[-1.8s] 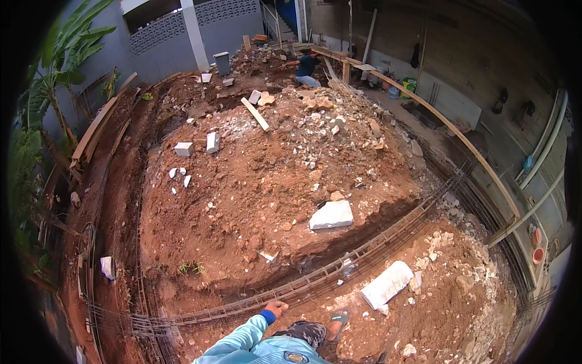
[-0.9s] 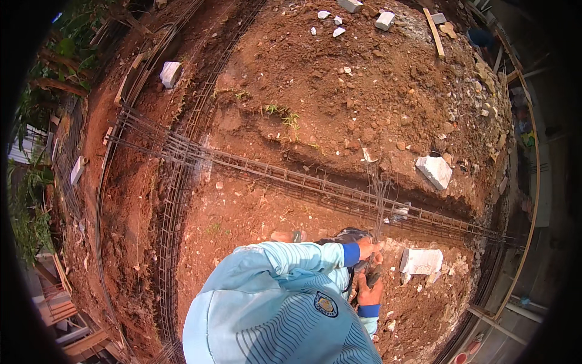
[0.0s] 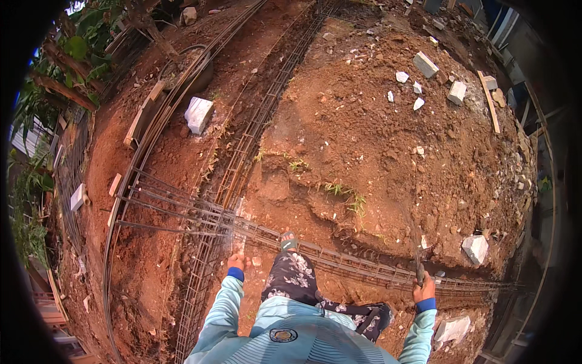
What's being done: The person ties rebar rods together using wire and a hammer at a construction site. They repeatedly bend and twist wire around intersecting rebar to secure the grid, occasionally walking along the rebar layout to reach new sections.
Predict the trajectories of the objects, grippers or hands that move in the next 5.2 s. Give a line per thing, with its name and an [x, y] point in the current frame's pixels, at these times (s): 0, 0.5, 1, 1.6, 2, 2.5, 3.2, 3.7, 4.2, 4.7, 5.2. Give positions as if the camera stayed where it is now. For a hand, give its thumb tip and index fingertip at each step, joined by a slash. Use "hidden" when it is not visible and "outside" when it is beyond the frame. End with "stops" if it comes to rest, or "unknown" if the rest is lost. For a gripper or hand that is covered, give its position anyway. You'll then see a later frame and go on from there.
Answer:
bundle of thin tie wire: [416, 238] [390, 173] [372, 150] [378, 70] [350, 3] outside outside outside outside outside outside
dark metal pliers: [420, 272] [399, 204] [371, 168] [385, 77] [354, 7] outside outside outside outside outside outside
left hand: [243, 251]/[246, 256] [216, 208]/[220, 209] [204, 105]/[206, 109] [217, 95]/[219, 99] [306, 10]/[311, 21] outside/[335, 0] outside outside outside outside outside/[328, 1]
right hand: [419, 282]/[421, 277] [397, 212]/[399, 209] [367, 173]/[370, 175] [383, 77]/[387, 84] [350, 7]/[354, 8] outside outside outside outside outside outside

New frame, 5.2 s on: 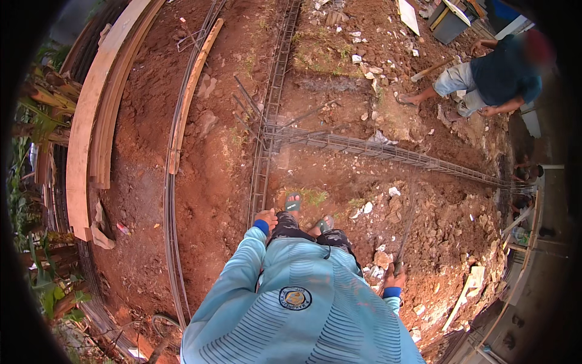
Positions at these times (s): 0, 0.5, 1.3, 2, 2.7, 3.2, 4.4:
bundle of thin tie wire: [405, 234] [398, 257] [389, 284] [397, 282] hidden hidden hidden
dark metal pliers: [398, 268] [387, 279] [372, 293] [383, 287] hidden hidden hidden
ribbed steel rebar rod: [247, 127] [247, 127] [247, 127] [247, 127] [247, 127] [243, 124] [288, 134]
left hand: [276, 208]/[276, 212] [269, 219]/[272, 223] [250, 197]/[248, 202] [250, 235]/[243, 236] [243, 195]/[240, 197] [250, 129]/[234, 122] [293, 134]/[290, 134]
right hand: [391, 263]/[390, 266] [370, 280]/[372, 282] [366, 289]/[370, 291] [376, 285]/[380, 292] [376, 247]/[377, 247] [252, 134]/[255, 112] [291, 135]/[297, 143]

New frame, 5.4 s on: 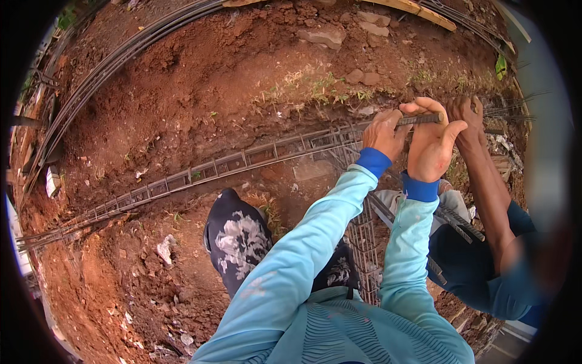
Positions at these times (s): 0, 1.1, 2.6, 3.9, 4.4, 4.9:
ribbed steel rebar rod: [405, 121] [365, 211] [403, 162] [397, 132] [433, 148] [430, 153]
ribbed steel rebar rod: hidden [415, 266] [428, 117] [422, 144] [425, 128] [430, 119]
left hand: [405, 128]/[399, 120] [381, 221]/[369, 231] [410, 144]/[395, 154] [410, 138]/[401, 132] [432, 132]/[430, 114] [434, 133]/[432, 112]
right hand: [470, 127]/[420, 106] [382, 257]/[375, 264] [436, 107]/[427, 114] [418, 139]/[408, 144] [516, 163]/[517, 151] [406, 185]/[409, 176]

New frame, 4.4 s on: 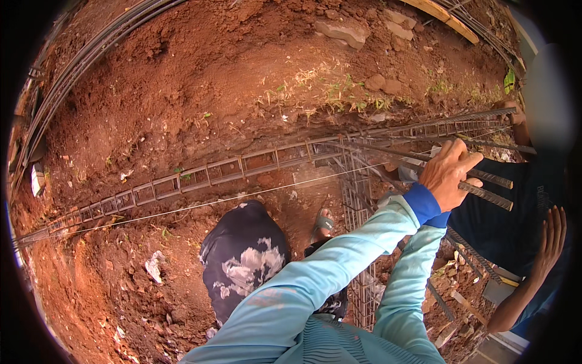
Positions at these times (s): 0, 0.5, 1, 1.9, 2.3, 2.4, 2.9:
ribbed steel rebar rod: [455, 182] [456, 182] [456, 188] [457, 185] [459, 185] [458, 181] [464, 144]
ribbed steel rebar rod: [457, 167] [463, 156] [462, 163] [459, 157] [462, 171] [462, 168] [467, 133]
left hand: [469, 179]/[471, 158] [469, 178]/[470, 153] [465, 176]/[470, 156] [455, 176]/[470, 149] [457, 180]/[463, 161] [454, 176]/[459, 156] [457, 171]/[464, 135]
right hand: [535, 213]/[538, 200] [438, 242]/[439, 228] [480, 234]/[481, 218] [508, 214]/[507, 163] [465, 173]/[484, 165] [462, 168]/[480, 162] [410, 237]/[419, 216]

